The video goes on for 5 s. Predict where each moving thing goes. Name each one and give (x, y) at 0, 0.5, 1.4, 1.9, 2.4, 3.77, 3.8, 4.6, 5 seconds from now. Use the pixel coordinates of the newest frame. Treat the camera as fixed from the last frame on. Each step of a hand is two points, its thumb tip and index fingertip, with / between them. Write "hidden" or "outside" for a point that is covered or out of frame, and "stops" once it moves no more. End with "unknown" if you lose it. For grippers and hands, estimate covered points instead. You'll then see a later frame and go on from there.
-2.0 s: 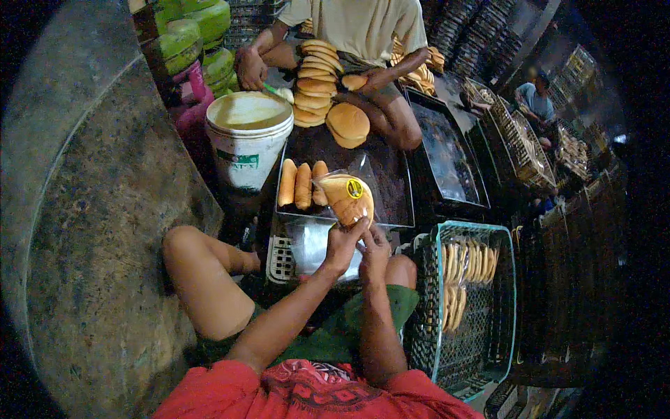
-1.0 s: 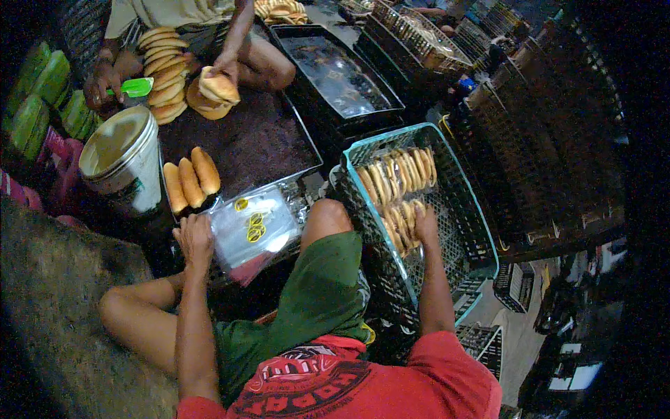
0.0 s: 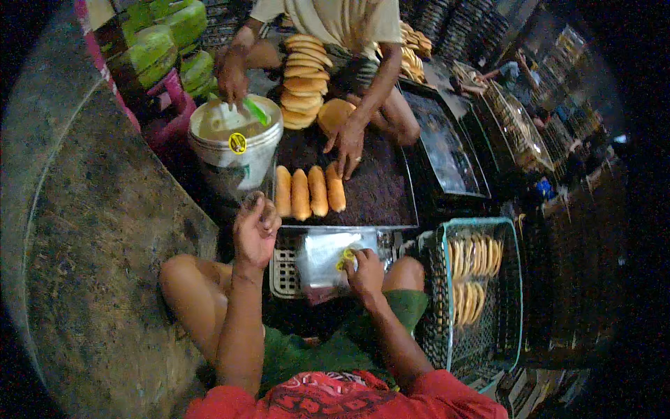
folded filled bun: (335, 188) (344, 189) (364, 218) (359, 217) (513, 279) (488, 300) stops
folded filled bun: hidden hidden hidden hidden (348, 159) (360, 206) (362, 204) (330, 206) (359, 205)
clear plastic bag with yellow sticker: (241, 159) (260, 166) (345, 184) (355, 210) (510, 276) hidden hidden hidden hidden
clear plastic bag with yellow sticker: hidden hidden hidden hidden hidden (289, 175) (285, 174) (319, 185) (359, 202)
left hand: (252, 199)/(261, 197) (268, 195)/(279, 198) (363, 226)/(357, 228) (371, 231)/(371, 227) (318, 248)/(307, 232) (300, 194)/(305, 199) (298, 194)/(303, 198) (308, 192)/(313, 188) (368, 212)/(368, 207)
right hand: (347, 261)/(354, 253) (352, 172)/(359, 176) (373, 226)/(368, 222) (399, 249)/(398, 248) (503, 285)/(513, 282) (373, 205)/(373, 208) (373, 206)/(372, 208) (358, 222)/(357, 217) (405, 213)/(412, 210)

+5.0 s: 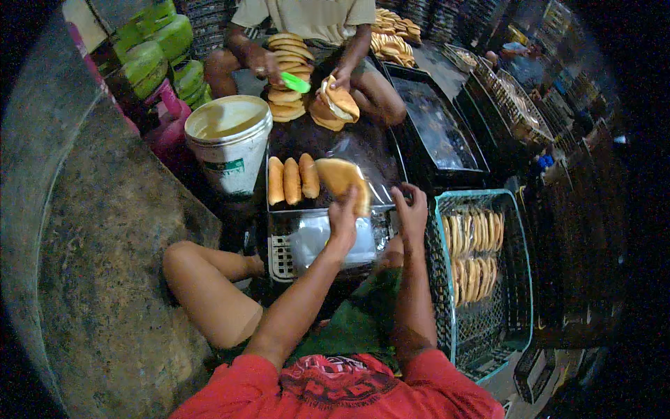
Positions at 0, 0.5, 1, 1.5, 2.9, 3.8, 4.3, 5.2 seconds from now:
folded filled bun: (344, 183) (517, 257) (495, 267) (501, 277) stops
folded filled bun: hidden (336, 175) (336, 175) (336, 175) (359, 199) (359, 206) (354, 207) (370, 215)
clear plastic bag with yellow sticker: (347, 182) (518, 257) (494, 267) hidden hidden hidden hidden hidden
clear plastic bag with yellow sticker: hidden hidden (313, 183) (251, 140) (312, 173) (317, 170) (322, 166) (327, 183)
left hand: (356, 190)/(357, 186) (305, 231)/(301, 220) (302, 211)/(297, 203) (244, 180)/(258, 173) (324, 182)/(336, 184) (342, 185)/(340, 177) (323, 183)/(331, 176) (311, 173)/(320, 168)
right hand: (392, 188)/(401, 186) (511, 260)/(520, 264) (494, 260)/(505, 263) (363, 220)/(363, 219) (374, 199)/(372, 198) (370, 217)/(377, 204) (370, 216)/(374, 205) (356, 206)/(358, 195)

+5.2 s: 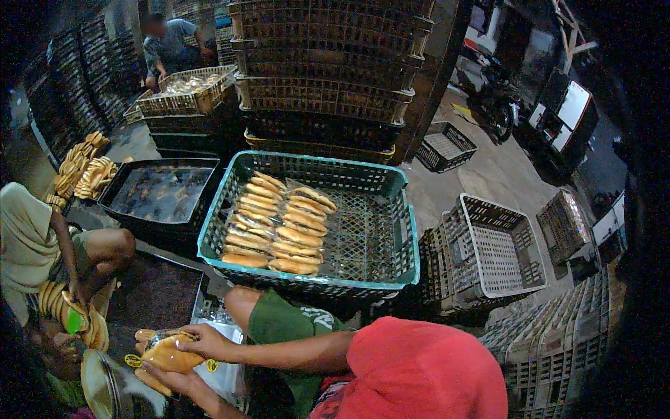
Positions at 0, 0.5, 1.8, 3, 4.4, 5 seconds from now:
folded filled bun: (174, 353) (153, 357) (309, 191) stops
folded filled bun: hidden hidden (156, 325) (187, 328) (336, 242) (324, 284)
clear plastic bag with yellow sticker: hidden hidden (149, 370) (142, 362) (334, 240) (324, 284)
left hand: (145, 362)/(146, 347) (166, 355)/(157, 348) (164, 379)/(168, 378) (164, 344)/(165, 338) (208, 382)/(197, 382) (161, 381)/(161, 381)
right hand: (176, 345)/(171, 334) (181, 360)/(177, 345) (157, 318)/(153, 296) (188, 315)/(186, 312) (344, 240)/(333, 220) (249, 295)/(246, 289)

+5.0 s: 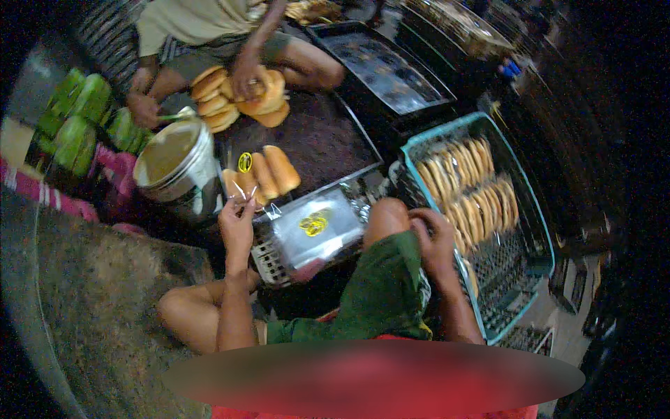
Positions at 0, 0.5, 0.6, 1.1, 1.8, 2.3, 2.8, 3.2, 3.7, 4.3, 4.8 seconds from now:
folded filled bun: (281, 168) (292, 168) (302, 172) (299, 185) (309, 189) (304, 199) (301, 207) (297, 205) (339, 179) (487, 273) (484, 277)
clear plastic bag with yellow sticker: (244, 176) (186, 172) (188, 174) (245, 192) (249, 184) (236, 176) (229, 184) (262, 183) (341, 176) (487, 273) hidden
left hand: (250, 202)/(249, 203) (193, 195)/(204, 191) (200, 193)/(208, 188) (257, 194)/(270, 191) (262, 185)/(276, 171) (248, 195)/(266, 180) (257, 196)/(261, 183) (254, 196)/(268, 183) (357, 204)/(358, 199) (283, 229)/(277, 226) (239, 213)/(237, 217)
right hand: (416, 223)/(416, 216) (276, 152)/(292, 150) (299, 148)/(310, 151) (317, 188)/(318, 168) (326, 202)/(334, 179) (324, 207)/(323, 190) (315, 216)/(314, 202) (321, 213)/(320, 195) (373, 193)/(376, 180) (484, 283)/(496, 268) (401, 210)/(401, 201)

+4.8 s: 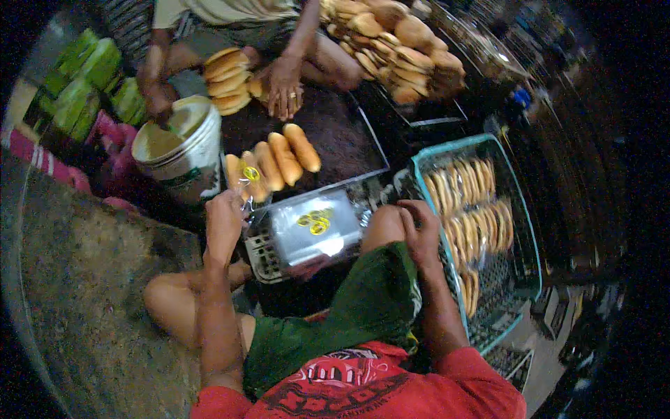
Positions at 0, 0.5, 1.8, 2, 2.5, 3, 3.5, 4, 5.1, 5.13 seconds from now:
folded filled bun: (301, 148) (316, 147) (300, 171) (309, 177) (511, 264) (502, 269) (493, 274) (483, 279) stops
folded filled bun: hidden hidden hidden hidden (307, 144) (307, 144) (311, 148) (332, 153) (278, 186) (284, 184)
clear plastic bag with yellow sticker: (249, 186) (196, 158) (301, 167) (319, 170) (512, 263) hidden hidden hidden hidden hidden
clear plastic bag with yellow sticker: hidden hidden hidden hidden hidden (283, 173) (210, 163) (222, 169) (257, 174) (262, 171)
left hand: (238, 194)/(235, 199) (210, 171)/(219, 171) (309, 175)/(314, 174) (326, 187)/(329, 181) (286, 232)/(279, 217) (268, 200)/(266, 200) (237, 174)/(241, 175) (245, 176)/(251, 175) (258, 178)/(268, 170) (269, 177)/(277, 171)
right hand: (403, 213)/(403, 204) (314, 125)/(321, 130) (331, 195)/(333, 192) (382, 190)/(388, 177) (509, 270)/(523, 264) (474, 244)/(480, 237) (299, 138)/(312, 129) (342, 137)/(348, 139) (319, 196)/(316, 186) (319, 196)/(318, 187)

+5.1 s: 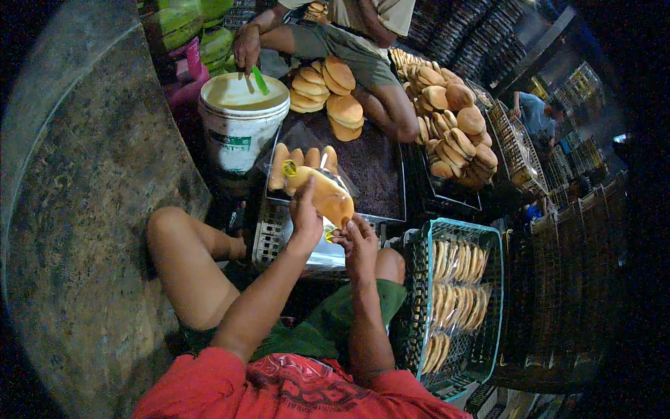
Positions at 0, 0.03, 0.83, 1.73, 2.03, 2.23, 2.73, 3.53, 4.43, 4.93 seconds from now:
folded filled bun: (330, 160) (330, 160) (330, 160) (330, 160) (330, 171) (350, 181) (332, 206) (319, 207) (313, 189) (494, 289)
folded filled bun: (322, 195) (327, 196) (495, 321) hidden hidden hidden hidden hidden hidden hidden
clear plastic bag with yellow sticker: (309, 176) (314, 177) (494, 322) hidden hidden hidden hidden hidden hidden hidden
clear plastic bag with yellow sticker: hidden hidden hidden (306, 161) (256, 151) (264, 156) (282, 185) (274, 172) (318, 188) (495, 289)
left hand: (310, 180)/(318, 178) (320, 184)/(325, 182) (295, 232)/(290, 220) (292, 182)/(294, 190) (276, 170)/(281, 174) (285, 170)/(288, 172) (291, 185)/(301, 186) (293, 177)/(298, 177) (329, 197)/(330, 198) (296, 235)/(288, 220)
right hand: (350, 220)/(349, 211) (350, 220)/(350, 213) (484, 326)/(497, 328) (385, 220)/(388, 216) (328, 153)/(345, 157) (365, 174)/(362, 179) (344, 209)/(344, 204) (339, 221)/(340, 215) (359, 222)/(367, 215) (481, 299)/(494, 295)

